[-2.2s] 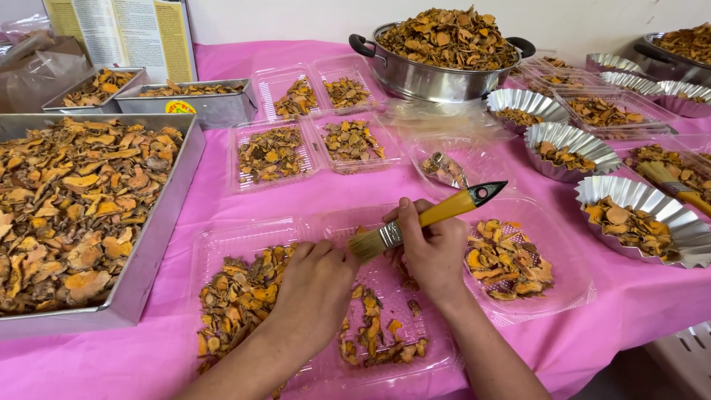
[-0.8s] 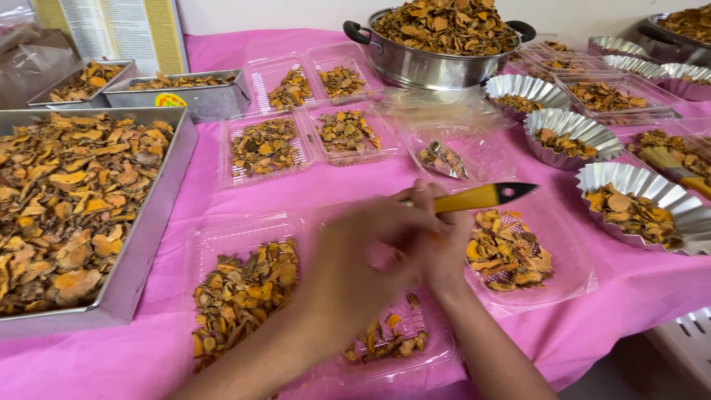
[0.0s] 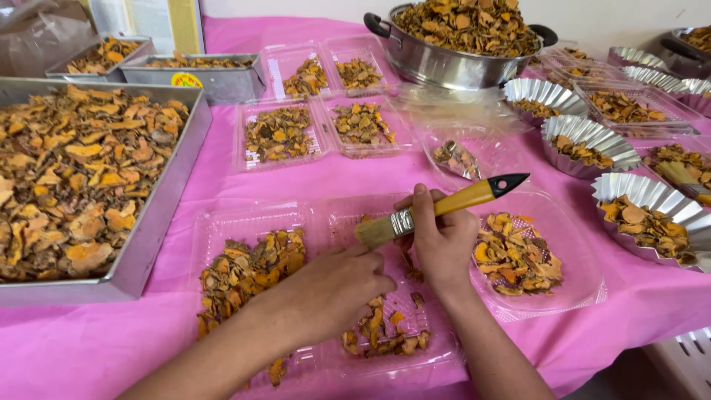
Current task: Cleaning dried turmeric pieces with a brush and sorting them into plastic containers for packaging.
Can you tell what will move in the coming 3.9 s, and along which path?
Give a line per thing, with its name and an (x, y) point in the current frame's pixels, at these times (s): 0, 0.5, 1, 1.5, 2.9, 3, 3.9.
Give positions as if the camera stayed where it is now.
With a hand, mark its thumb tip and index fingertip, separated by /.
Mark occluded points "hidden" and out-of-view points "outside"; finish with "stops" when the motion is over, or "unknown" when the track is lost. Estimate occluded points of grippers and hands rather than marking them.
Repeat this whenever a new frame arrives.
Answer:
yellow-handled paintbrush: (442, 207) (446, 208) (457, 214) (441, 213) (437, 205) (439, 204) (426, 207)
left hand: (367, 310)/(395, 297) (373, 262)/(378, 263) (349, 227)/(355, 212) (347, 220)/(352, 205) (395, 331)/(405, 326) (363, 345)/(410, 331) (397, 386)/(441, 374)
right hand: (419, 188)/(398, 206) (427, 189)/(402, 203) (439, 192)/(409, 204) (422, 194)/(395, 209) (415, 187)/(399, 207) (417, 187)/(400, 205) (404, 192)/(392, 213)

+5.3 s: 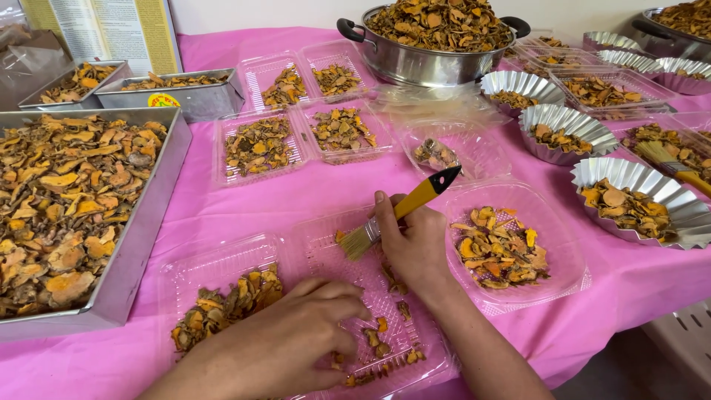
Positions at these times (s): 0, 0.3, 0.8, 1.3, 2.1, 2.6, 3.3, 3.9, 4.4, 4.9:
yellow-handled paintbrush: (402, 209) (405, 208) (416, 199) (416, 198) (436, 223) (434, 226) (426, 200) (409, 207) (426, 199) (427, 202)
clear clamshell container with turmeric slices: (300, 311) (299, 291) stops
left hand: (349, 374)/(355, 356) (320, 290)/(331, 283) (324, 312)/(347, 283) (304, 281)/(325, 292) (331, 218)/(332, 187) (328, 212)/(333, 190) (343, 210)/(344, 191) (495, 240)/(526, 255) (351, 277)/(359, 255) (347, 274)/(349, 274)
right hand: (379, 196)/(385, 232) (386, 193)/(395, 234) (398, 184)/(402, 225) (397, 186)/(400, 225) (410, 200)/(385, 212) (401, 199)/(382, 208) (435, 174)/(399, 200) (408, 177)/(384, 208) (421, 176)/(392, 204) (419, 181)/(390, 206)

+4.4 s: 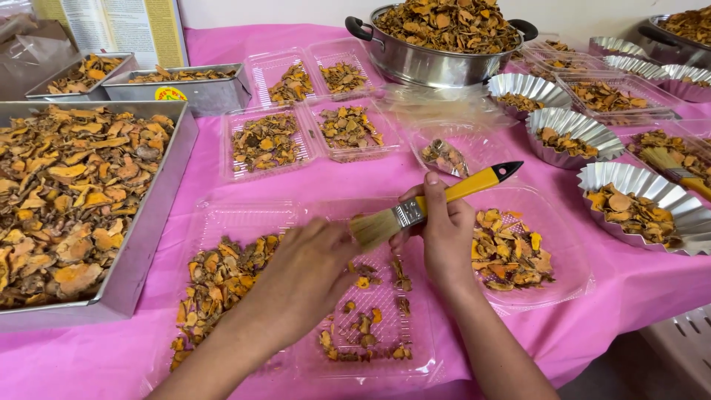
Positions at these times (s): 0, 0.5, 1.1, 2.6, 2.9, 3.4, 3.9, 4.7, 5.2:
yellow-handled paintbrush: (435, 200) (437, 203) (429, 213) (453, 204) (478, 207) (467, 214) stops
left hand: (359, 277)/(367, 254) (354, 274)/(356, 274) (350, 252)/(348, 241) (528, 266)/(549, 250) (379, 278)/(389, 271) (377, 267)/(385, 270) (398, 298)/(397, 301) (372, 302)/(378, 309) (375, 286)/(375, 275)
right hand: (432, 177)/(401, 205) (430, 182)/(399, 206) (424, 183)/(397, 213) (488, 228)/(450, 193) (457, 183)/(431, 201) (445, 190)/(424, 204) (447, 191)/(423, 202) stops

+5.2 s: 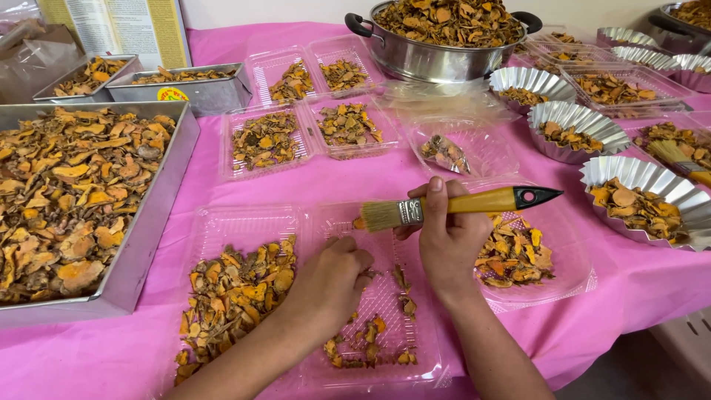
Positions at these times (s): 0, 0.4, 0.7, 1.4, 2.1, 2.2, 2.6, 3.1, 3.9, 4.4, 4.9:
left hand: (373, 279)/(373, 269) (340, 287)/(369, 277) (362, 245)/(362, 245) (366, 244)/(362, 240) (333, 282)/(346, 288) (328, 284)/(345, 284) (338, 292)/(355, 291) (332, 287)/(357, 288) (314, 282)/(347, 282) (352, 246)/(356, 229) (347, 220)/(354, 202)
right hand: (440, 181)/(415, 196) (437, 182)/(412, 198) (444, 181)/(414, 195) (442, 179)/(411, 198) (442, 182)/(415, 199) (439, 182)/(413, 202) (437, 184)/(413, 203) (431, 187)/(406, 206) stops

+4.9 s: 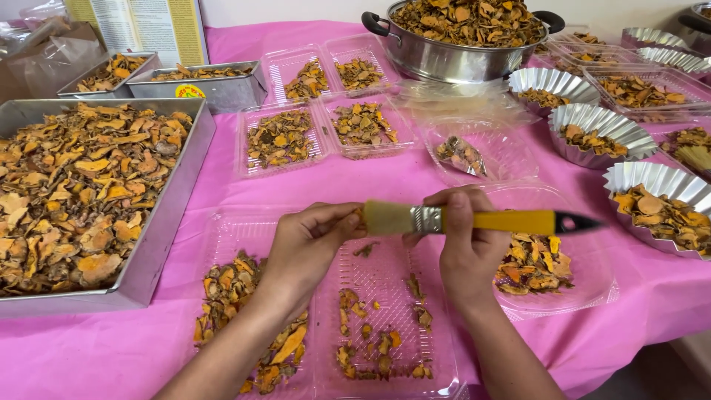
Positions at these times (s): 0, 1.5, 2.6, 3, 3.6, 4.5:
yellow-handled paintbrush: (480, 221) (456, 211) (491, 220) (498, 226) (497, 235) (519, 234)
small orange turmeric piece: (360, 219) (367, 219) (366, 231) (368, 232) (362, 233) (379, 230)
left hand: (359, 221)/(365, 203) (356, 222)/(366, 206) (373, 241)/(381, 220) (371, 244)/(380, 224) (356, 242)/(363, 226) (375, 247)/(379, 234)
right hand: (449, 197)/(416, 210) (438, 188)/(405, 208) (469, 195)/(432, 210) (477, 199)/(437, 214) (471, 207)/(432, 217) (500, 207)/(463, 209)

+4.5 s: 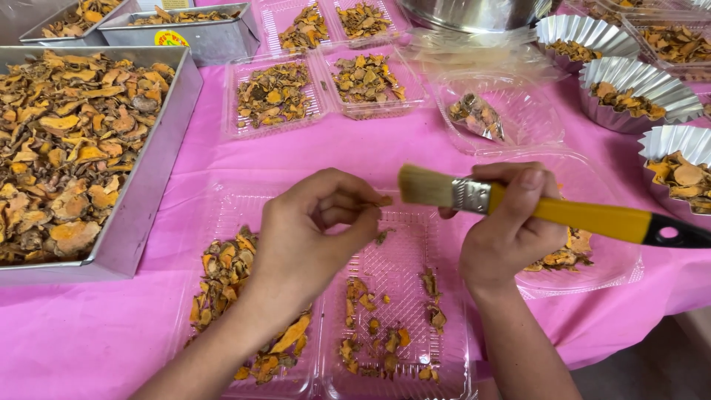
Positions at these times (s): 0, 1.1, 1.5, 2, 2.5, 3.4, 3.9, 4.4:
yellow-handled paintbrush: (550, 210) (492, 179) (485, 182) (505, 186) (504, 186) (467, 186) (460, 191) (429, 195)
clear clamshell container with turmeric slices: (323, 291) (342, 301) (324, 276) (312, 258) stops
left hand: (379, 220)/(385, 206) (410, 384)/(396, 377) (360, 366)/(357, 346) (382, 288)/(393, 238) (427, 262)/(422, 259) (362, 232)/(361, 221) (349, 217)/(355, 201) (580, 250)/(591, 234)
right hand: (531, 177)/(483, 179) (463, 156)/(435, 175) (458, 158)/(428, 176) (490, 159)/(450, 165) (489, 161)/(450, 167) (456, 162)/(427, 182) (449, 166)/(429, 193) (401, 184)/(397, 198)

